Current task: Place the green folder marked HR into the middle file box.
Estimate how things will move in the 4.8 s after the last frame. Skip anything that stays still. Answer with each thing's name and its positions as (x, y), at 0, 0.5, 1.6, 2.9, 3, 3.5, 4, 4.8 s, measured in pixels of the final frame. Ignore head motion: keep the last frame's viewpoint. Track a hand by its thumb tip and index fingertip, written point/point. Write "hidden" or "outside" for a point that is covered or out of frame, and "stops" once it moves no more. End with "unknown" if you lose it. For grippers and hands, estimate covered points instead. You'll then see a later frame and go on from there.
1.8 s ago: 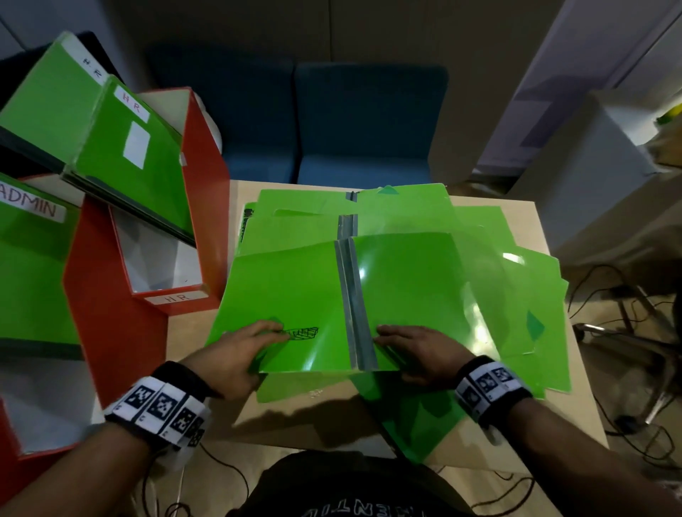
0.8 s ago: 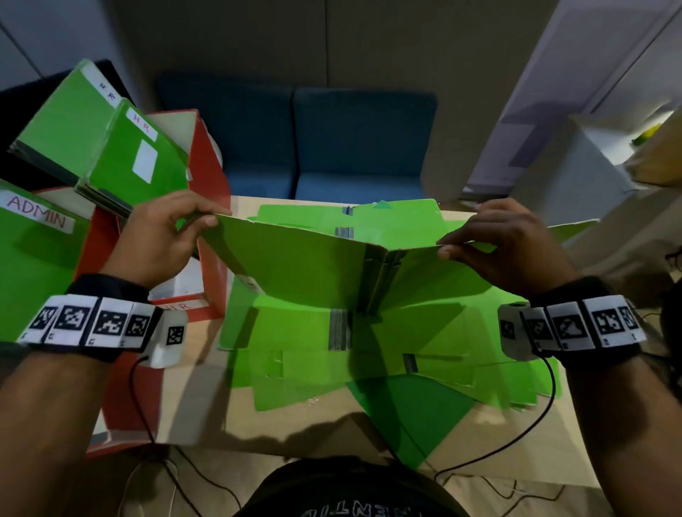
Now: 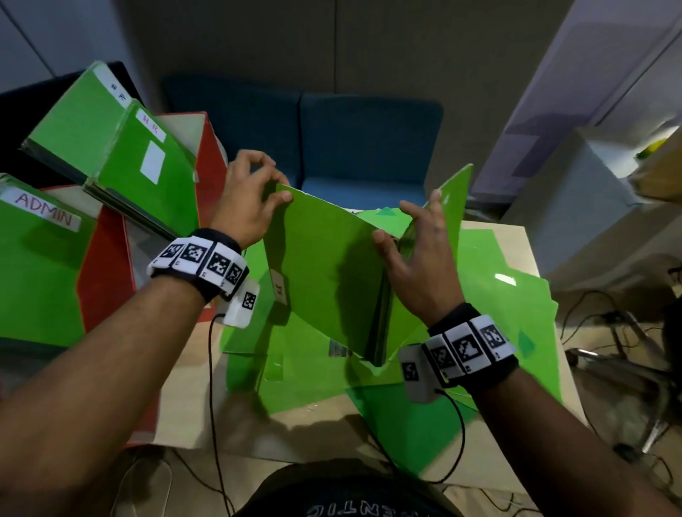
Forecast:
green folder marked HR: (362, 277) (356, 243) (296, 184) (130, 154) (132, 154) (142, 154) (149, 173) (149, 173)
green folder marked HR: (337, 348) (337, 348) (337, 348) (337, 348) (337, 348) (337, 348) (337, 348) (345, 290)
left hand: (286, 194)/(283, 185) (325, 198)/(303, 152) (206, 212)/(178, 166) (82, 162)/(64, 128) (85, 163)/(66, 130) (126, 167)/(110, 144) (289, 317)/(296, 293) (299, 385)/(305, 339)
right hand: (376, 232)/(398, 205) (391, 200)/(384, 169) (374, 213)/(386, 206) (115, 188)/(129, 170) (116, 190)/(130, 173) (148, 206)/(151, 183) (331, 288)/(328, 278) (362, 386)/(354, 329)

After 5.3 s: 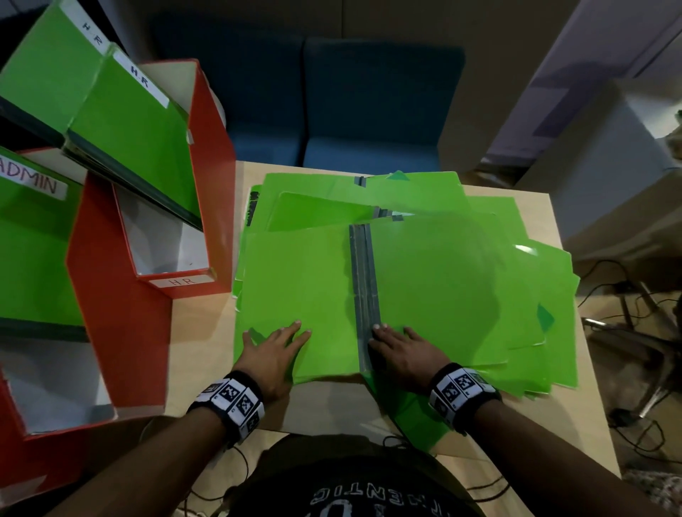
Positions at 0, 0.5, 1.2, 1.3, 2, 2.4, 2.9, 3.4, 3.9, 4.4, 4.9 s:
green folder marked HR: (364, 298) (372, 306) (382, 250) (384, 255) (394, 287) (378, 272) (391, 210) (379, 207) (239, 124) outside (125, 121)
left hand: (292, 383)/(308, 326) (322, 372)/(352, 326) (294, 225)/(308, 212) (285, 221)/(305, 211) (320, 217)/(334, 206) (369, 212)/(392, 171) (346, 226)/(325, 178) (300, 227)/(253, 182) (127, 147)/(66, 72) outside (39, 102)/(23, 71)
right hand: (380, 365)/(370, 335) (398, 364)/(382, 357) (436, 249)/(411, 232) (436, 246)/(416, 232) (441, 214)/(445, 188) (394, 235)/(411, 169) (447, 212)/(450, 147) (467, 238)/(485, 194) (328, 188)/(344, 159) (83, 169)/(78, 134) (119, 175)/(148, 165)

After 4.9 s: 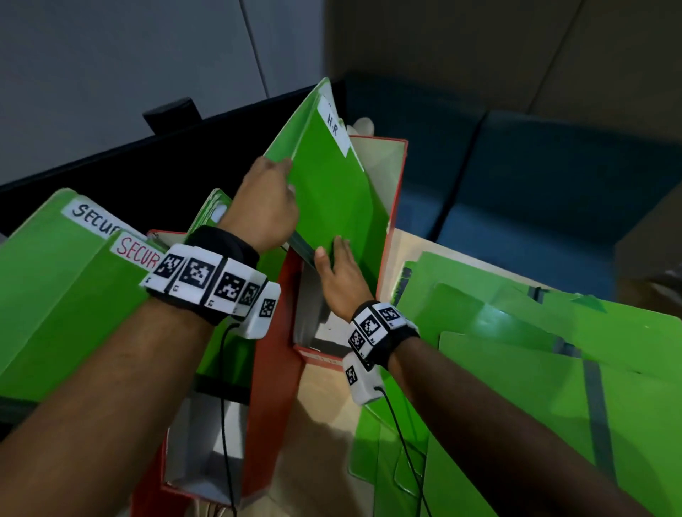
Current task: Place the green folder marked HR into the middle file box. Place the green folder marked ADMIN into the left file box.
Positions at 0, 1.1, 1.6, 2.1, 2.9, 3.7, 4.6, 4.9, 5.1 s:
green folder marked HR: (336, 197) (342, 218) stops
green folder marked Admin: (600, 432) (600, 432) (598, 465) (592, 477) (667, 497) (672, 506) (653, 455) (656, 370) outside
left hand: (290, 187)/(284, 154) (424, 285)/(433, 255) outside/(539, 467) outside/(530, 510) (552, 497)/(565, 474) (577, 392)/(587, 376) outside (604, 361)/(570, 294) (540, 353)/(493, 303)
right hand: (316, 250)/(336, 237) (446, 319)/(444, 295) (599, 516)/(590, 464) outside outside outside outside outside outside

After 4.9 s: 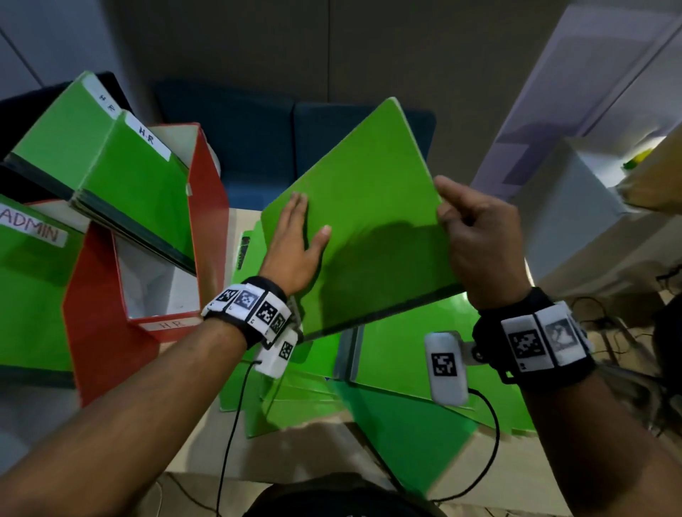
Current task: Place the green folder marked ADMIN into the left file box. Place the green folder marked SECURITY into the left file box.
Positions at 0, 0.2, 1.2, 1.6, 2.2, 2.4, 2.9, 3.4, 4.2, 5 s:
green folder marked Admin: (368, 229) (379, 212) (223, 138) outside outside outside outside (1, 278) (11, 280) (11, 280)
green folder with red SECURITY label: (346, 346) (346, 346) (346, 346) (346, 346) (346, 346) (346, 346) (346, 346) (346, 346) (346, 346) (365, 311)
left hand: (327, 228)/(304, 194) (302, 241)/(274, 223) (149, 151)/(102, 74) outside outside outside outside outside (225, 302)/(238, 284) (282, 394)/(293, 349)
right hand: (441, 203)/(439, 177) (475, 211)/(483, 182) (296, 217)/(310, 202) (96, 212)/(120, 167) outside outside outside/(11, 283) outside/(35, 289) (280, 285)/(275, 271) (366, 385)/(370, 331)

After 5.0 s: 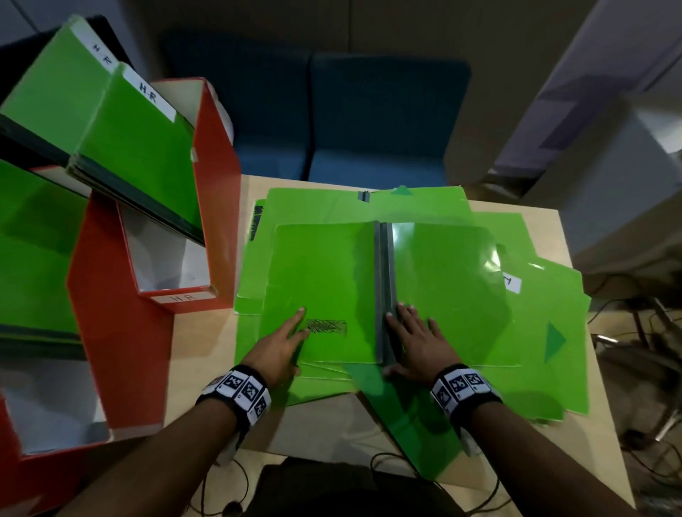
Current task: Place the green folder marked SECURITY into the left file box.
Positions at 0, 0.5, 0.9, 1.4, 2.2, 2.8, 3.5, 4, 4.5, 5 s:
green folder with red SECURITY label: (385, 293) (380, 318) (383, 310) (393, 273) (418, 259) (387, 259) (356, 159) (290, 163) outside outside
left hand: (297, 370)/(308, 326) (307, 402)/(310, 339) (293, 387)/(310, 353) (272, 289)/(295, 274) (283, 182)/(309, 176) (349, 178)/(358, 153) (316, 242)/(295, 238) (210, 241)/(186, 219) outside unknown
right hand: (382, 366)/(389, 310) (394, 396)/(386, 341) (395, 379)/(385, 358) (430, 296)/(412, 287) (480, 202)/(478, 189) (435, 214)/(439, 177) (477, 163)/(483, 135) (403, 174)/(420, 147) (185, 187)/(191, 147) outside

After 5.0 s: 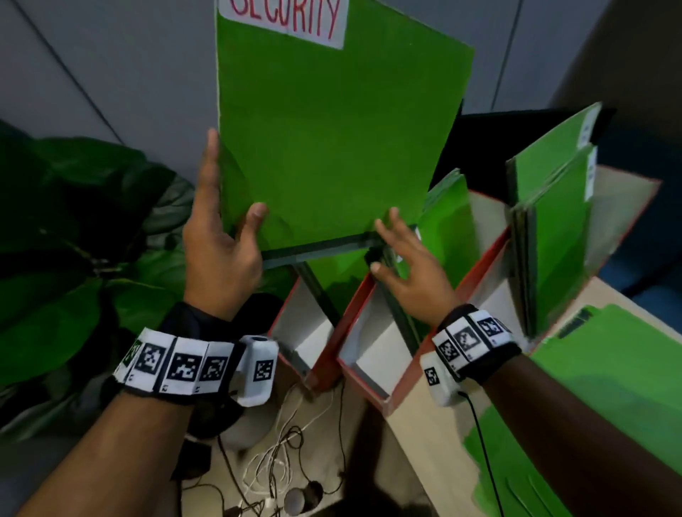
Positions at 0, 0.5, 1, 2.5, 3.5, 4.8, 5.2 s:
green folder with red SECURITY label: (336, 128) (294, 161) (338, 217) (381, 230) hidden hidden hidden
left hand: (261, 206)/(208, 146) (241, 218)/(197, 169) (304, 226)/(305, 188) (549, 327)/(576, 328) outside outside outside
right hand: (372, 266)/(376, 219) (309, 275)/(310, 229) (307, 305)/(321, 258) (664, 436)/(652, 399) outside outside outside

